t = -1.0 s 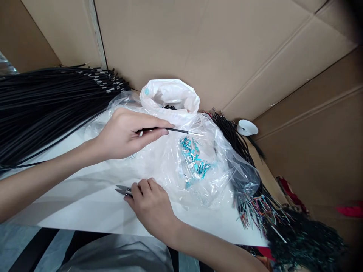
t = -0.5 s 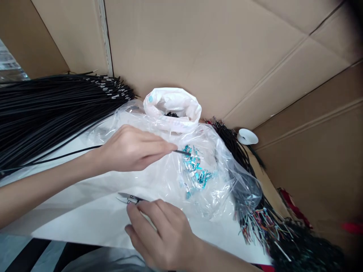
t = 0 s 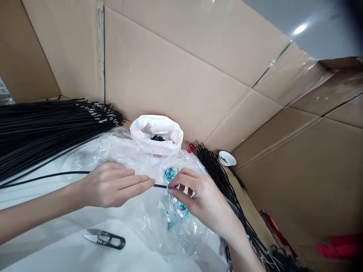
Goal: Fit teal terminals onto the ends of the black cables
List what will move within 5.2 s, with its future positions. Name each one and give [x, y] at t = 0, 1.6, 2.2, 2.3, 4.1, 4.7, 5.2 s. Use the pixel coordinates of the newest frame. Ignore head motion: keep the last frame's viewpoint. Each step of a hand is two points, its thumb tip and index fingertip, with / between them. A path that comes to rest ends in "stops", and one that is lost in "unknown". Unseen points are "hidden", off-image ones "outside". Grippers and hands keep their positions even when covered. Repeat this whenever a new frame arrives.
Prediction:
black cable with stripped end: [157, 186] [155, 185] [149, 163] [151, 165] [155, 179] [151, 184] [147, 197]
left hand: [138, 180]/[155, 187] [135, 179]/[162, 182] [132, 159]/[145, 163] [138, 164]/[149, 166] [142, 178]/[151, 176] [138, 178]/[146, 181] [138, 188]/[143, 193]
right hand: [171, 189]/[169, 193] [169, 197]/[167, 202] [188, 187]/[181, 188] [188, 185]/[185, 188] unknown

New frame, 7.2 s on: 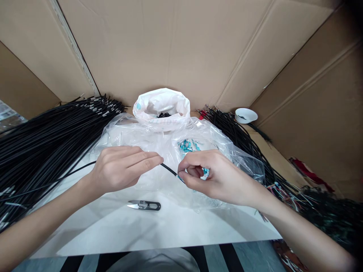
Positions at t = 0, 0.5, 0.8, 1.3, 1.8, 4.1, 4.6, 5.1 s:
black cable with stripped end: [165, 166] [165, 166] [167, 168] [164, 160] [163, 161] [165, 178] [164, 178] [168, 177]
black thread snips: [145, 205] [145, 205] [145, 205] [145, 205] [144, 207] [217, 184] [217, 183] [217, 181]
right hand: [186, 175]/[184, 183] [190, 171]/[190, 179] [185, 174]/[189, 176] [149, 225]/[144, 208] [150, 212]/[144, 205] [199, 176]/[200, 188] [200, 177]/[200, 189] [201, 175]/[199, 185]

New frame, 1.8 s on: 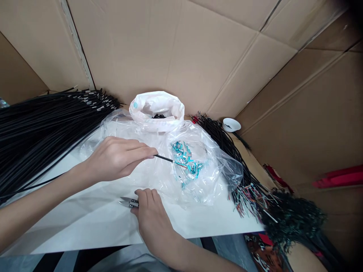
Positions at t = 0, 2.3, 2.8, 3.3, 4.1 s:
black cable with stripped end: [159, 156] [159, 173] [158, 172] [162, 172] [181, 158]
black thread snips: [133, 203] [205, 179] [206, 178] [206, 177] [211, 168]
right hand: [139, 208]/[134, 201] [190, 172]/[190, 183] [191, 173]/[189, 184] [192, 171]/[189, 181] [216, 169]/[202, 180]

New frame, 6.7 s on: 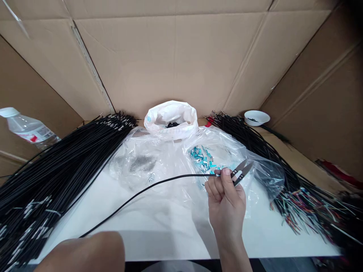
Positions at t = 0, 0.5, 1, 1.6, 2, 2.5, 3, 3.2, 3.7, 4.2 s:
black cable with stripped end: [184, 175] [201, 173] [204, 168] [203, 167] [203, 168] [203, 162] [148, 157] [146, 155] [199, 152] [201, 164]
black thread snips: [238, 175] [242, 173] [240, 176] [228, 179] [225, 178] [213, 167] [214, 161] [212, 160] [225, 164] [237, 165]
right hand: [224, 168]/[225, 185] [230, 164]/[219, 173] [247, 181]/[232, 185] [225, 182]/[220, 181] [224, 180]/[217, 184] [216, 168]/[213, 180] [212, 156]/[215, 168] [211, 154]/[212, 163] [222, 153]/[220, 161] [225, 162]/[222, 166]

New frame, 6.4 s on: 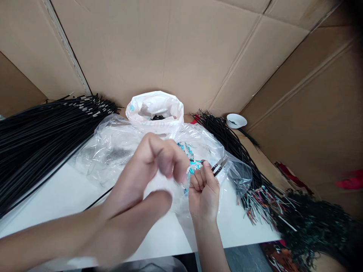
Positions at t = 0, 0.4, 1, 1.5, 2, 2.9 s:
black cable with stripped end: [190, 160] [181, 161] [185, 160] [185, 162] [183, 161] [189, 162]
black thread snips: [217, 169] [223, 169] [227, 169] [232, 177] [226, 185] [226, 178]
right hand: [204, 160]/[208, 175] [210, 161]/[209, 172] [216, 165]/[214, 175] [216, 168]/[213, 175] [212, 171]/[208, 170] [215, 171]/[211, 169]

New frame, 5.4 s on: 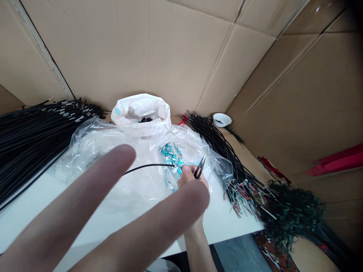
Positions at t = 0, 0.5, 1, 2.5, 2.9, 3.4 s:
right hand: [185, 164]/[186, 175] [186, 165]/[186, 176] [186, 164]/[187, 174] [187, 159]/[188, 169] [189, 160]/[189, 172] [190, 161]/[190, 162]

